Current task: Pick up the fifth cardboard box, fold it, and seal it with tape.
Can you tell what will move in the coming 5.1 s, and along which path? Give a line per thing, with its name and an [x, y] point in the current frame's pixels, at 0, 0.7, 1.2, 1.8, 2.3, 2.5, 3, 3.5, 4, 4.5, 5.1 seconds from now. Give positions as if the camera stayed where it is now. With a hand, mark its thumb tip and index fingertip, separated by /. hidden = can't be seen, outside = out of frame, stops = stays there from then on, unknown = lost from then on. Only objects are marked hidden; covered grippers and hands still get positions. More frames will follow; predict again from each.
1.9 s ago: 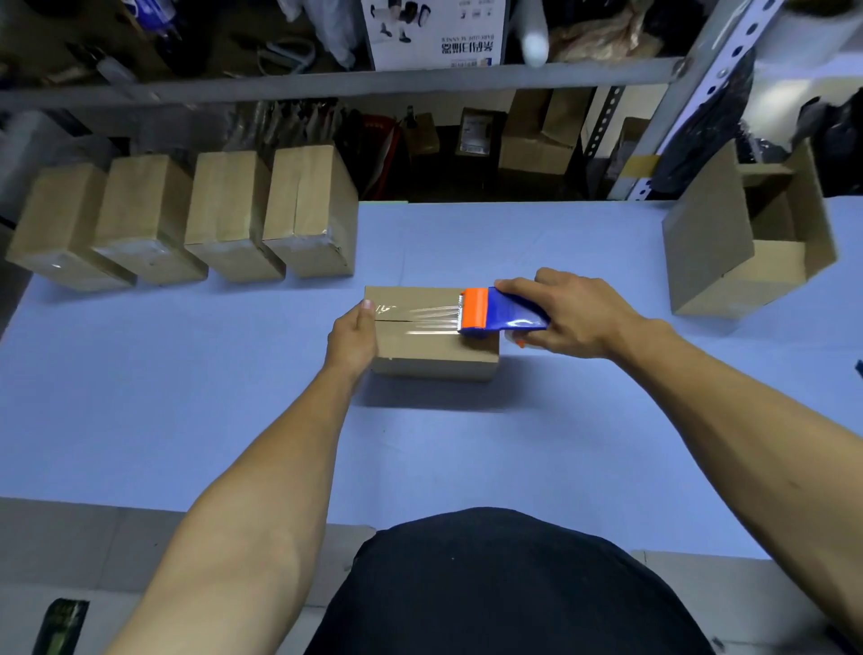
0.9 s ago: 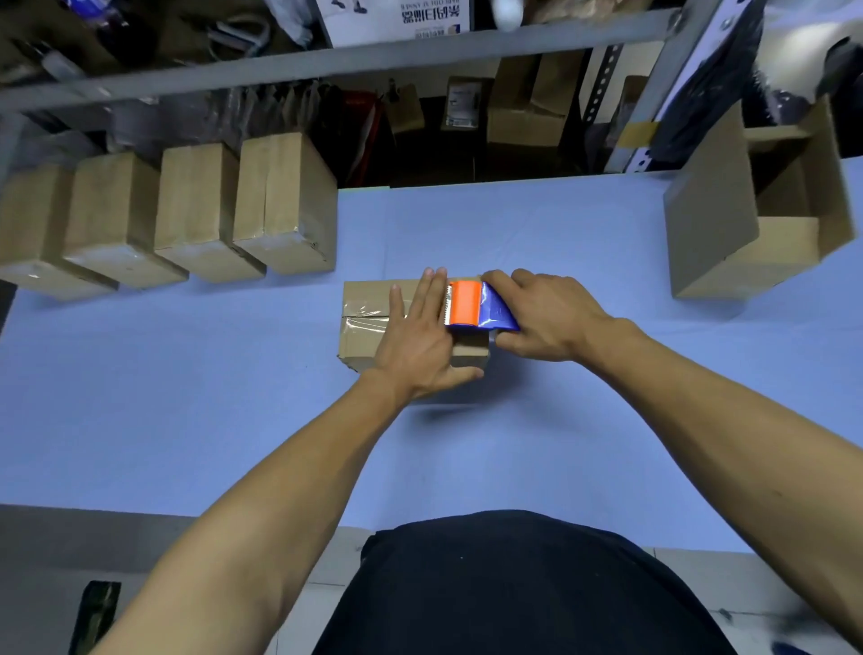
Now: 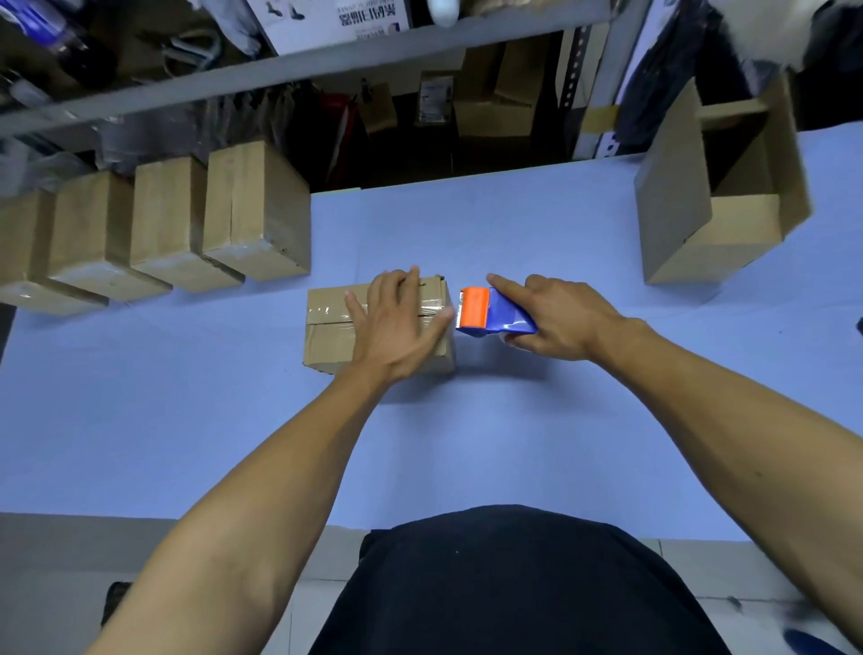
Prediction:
closed taped cardboard box: [378, 327] [381, 326] [379, 326] [378, 325] [379, 327] [379, 326] [398, 385] [405, 388] stops
orange and blue tape dispenser: [503, 313] [510, 319] [501, 305] [500, 306] [497, 344] [500, 303] [505, 297] [452, 295] [436, 294] [504, 313] [507, 326]
left hand: [448, 307]/[414, 271] [446, 304]/[419, 283] [443, 302]/[419, 286] [442, 301]/[418, 283] [440, 308]/[418, 286] [444, 306]/[421, 282] [397, 300]/[382, 314] [354, 276]/[367, 287] [383, 274]/[388, 284] [360, 286]/[365, 296] [377, 288]/[380, 306]
right hand: [504, 329]/[492, 268] [497, 335]/[496, 275] [468, 311]/[479, 305] [466, 309]/[469, 305] [470, 354]/[491, 331] [478, 322]/[503, 284] [493, 316]/[517, 280] [431, 309]/[445, 267] [423, 314]/[427, 264] [493, 337]/[509, 294] [501, 343]/[518, 312]

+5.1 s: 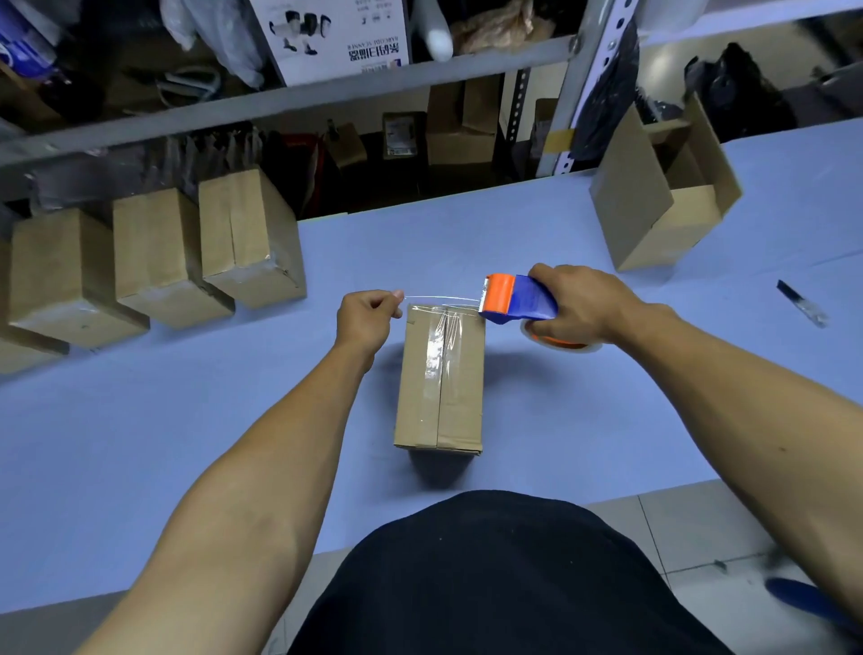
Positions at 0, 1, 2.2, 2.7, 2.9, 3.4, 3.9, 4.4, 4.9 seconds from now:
closed taped cardboard box: [441, 380] [411, 380] [397, 380] [400, 385] [399, 386] [404, 387] [405, 386] [400, 389] [368, 322]
orange and blue tape dispenser: [531, 305] [484, 318] [493, 326] [490, 307] [483, 311] [488, 304] [485, 316] [463, 338] [457, 334]
left hand: [397, 291]/[403, 307] [422, 315]/[416, 278] [435, 357]/[437, 300] [440, 360]/[434, 298] [441, 360]/[436, 299] [444, 358]/[433, 298] [438, 340]/[422, 296] [377, 330]/[347, 306] [330, 266]/[325, 261]
right hand: [528, 322]/[539, 292] [477, 335]/[496, 310] [479, 347]/[487, 286] [479, 312]/[482, 308] [457, 334]/[483, 299] [471, 304]/[473, 307] [482, 349]/[476, 290] [461, 312]/[450, 319] [401, 266]/[397, 257]

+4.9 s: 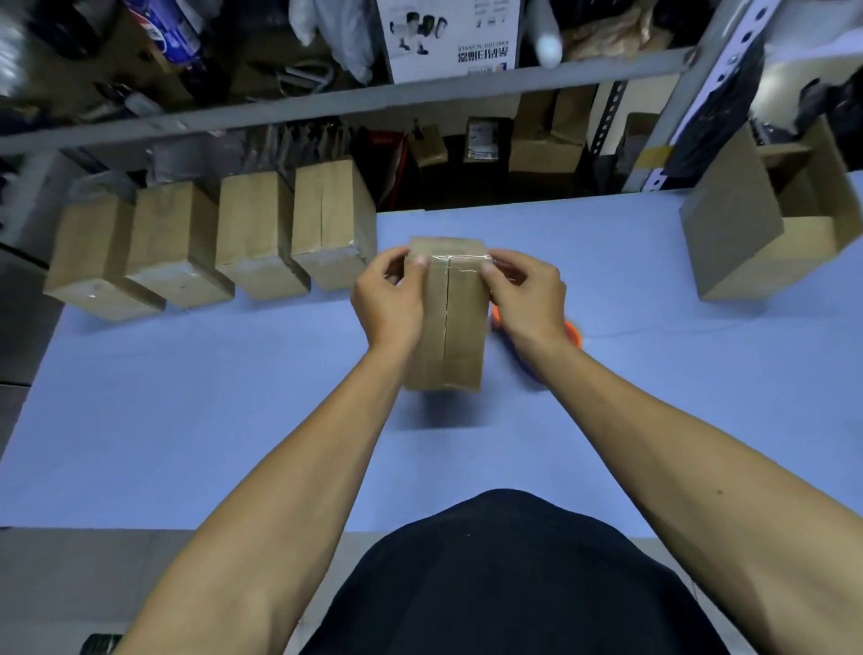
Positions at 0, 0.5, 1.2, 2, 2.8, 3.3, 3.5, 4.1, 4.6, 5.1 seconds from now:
closed taped cardboard box: [446, 315] [426, 297] [428, 286] [419, 362] [422, 346] [416, 341] [421, 354] [444, 375] stops
orange and blue tape dispenser: [534, 340] [534, 340] [534, 340] [534, 340] [534, 340] [534, 340] [534, 340] [534, 340] [528, 330] [523, 302]
left hand: [419, 256]/[416, 251] [399, 317]/[403, 320] [417, 299]/[404, 281] [409, 314]/[413, 315] [403, 326]/[347, 313] [408, 329]/[386, 311] [423, 341]/[393, 338] [441, 330]/[400, 319] [436, 321]/[414, 324] [421, 313]/[413, 324]
right hand: [487, 265]/[483, 256] [469, 294]/[467, 301] [449, 295]/[466, 289] [445, 304]/[435, 294] [437, 398]/[459, 302] [463, 349]/[449, 312] [461, 340]/[455, 307] [446, 360]/[464, 296] [515, 359]/[531, 329] [525, 324]/[535, 294]

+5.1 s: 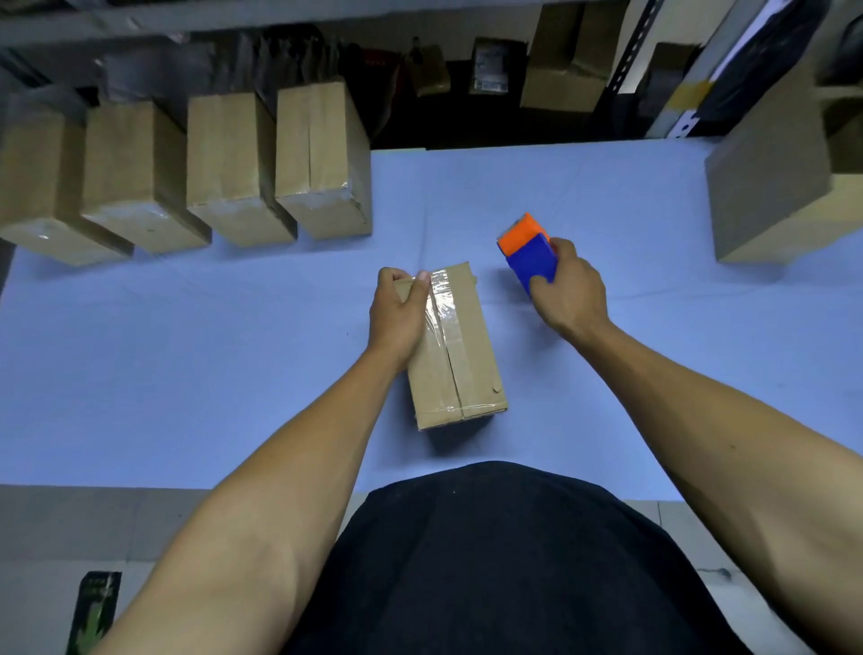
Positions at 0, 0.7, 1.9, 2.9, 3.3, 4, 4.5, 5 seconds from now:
closed taped cardboard box: [452, 346] [459, 362] [459, 362] [455, 353] [460, 356] [480, 355] [488, 356] [473, 351]
orange and blue tape dispenser: [538, 262] [488, 231] [507, 272] [508, 270] [512, 274] [570, 280] [570, 280] [539, 287]
left hand: [424, 270]/[413, 283] [432, 185]/[439, 200] [388, 283]/[389, 285] [416, 283]/[428, 292] [433, 284]/[426, 253] [498, 328]/[452, 267] [502, 329]/[474, 271] [502, 328]/[471, 270]
right hand: [536, 285]/[547, 253] [474, 257]/[499, 215] [511, 285]/[499, 221] [510, 286]/[499, 229] [511, 288]/[504, 230] [557, 298]/[547, 240] [557, 292]/[542, 240] [524, 308]/[529, 257]

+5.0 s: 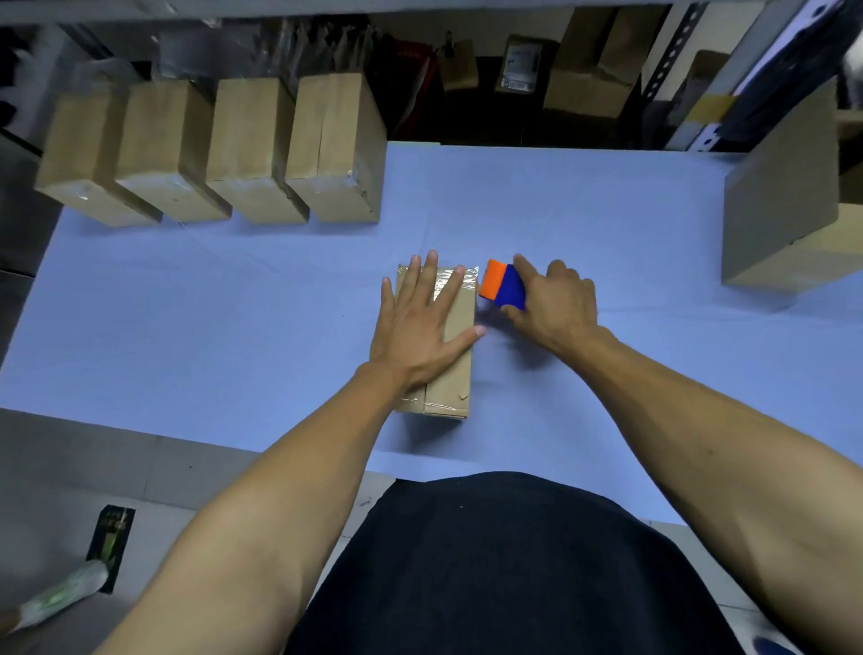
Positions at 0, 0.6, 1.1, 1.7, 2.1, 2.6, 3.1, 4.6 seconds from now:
closed taped cardboard box: [434, 342] [431, 341] [431, 322] [391, 257] [394, 249] [403, 243] [406, 239] [421, 330]
left hand: [476, 324]/[456, 265] [443, 305]/[414, 257] [395, 254]/[389, 242] [354, 215]/[357, 224] [362, 272]/[358, 274] [397, 258]/[375, 237] [373, 256]/[375, 244] [403, 318]/[394, 290]
right hand: [507, 308]/[520, 258] [504, 290]/[501, 286] [467, 242]/[463, 251] [445, 197]/[444, 212] [446, 257]/[451, 265] [405, 256]/[444, 244] [441, 255]/[438, 245] [430, 311]/[446, 293]

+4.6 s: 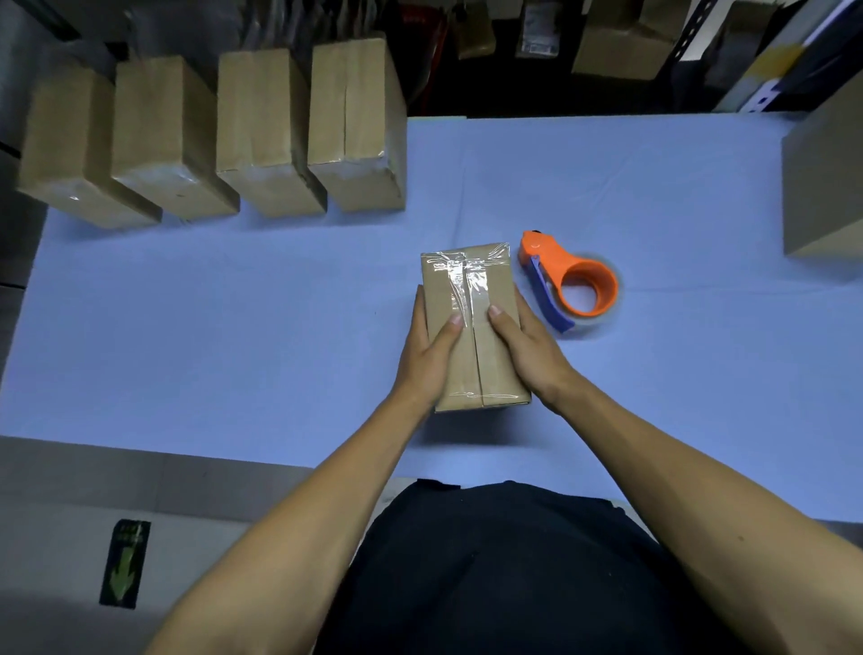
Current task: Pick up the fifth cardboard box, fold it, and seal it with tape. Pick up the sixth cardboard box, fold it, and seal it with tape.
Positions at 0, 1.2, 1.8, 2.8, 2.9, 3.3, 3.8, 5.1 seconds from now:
closed taped cardboard box: [475, 327] [472, 137] stops
open cardboard box with raised flaps: [831, 176] [831, 176] [831, 176] [831, 176] [831, 176] [853, 165] [830, 161] [664, 267]
left hand: [460, 316]/[443, 285] [458, 106]/[453, 96] [547, 185]/[552, 131] outside outside outside outside [779, 287]/[745, 202]
right hand: [487, 306]/[496, 284] [492, 99]/[496, 97] [585, 215]/[606, 170] outside outside outside outside [766, 314]/[789, 259]

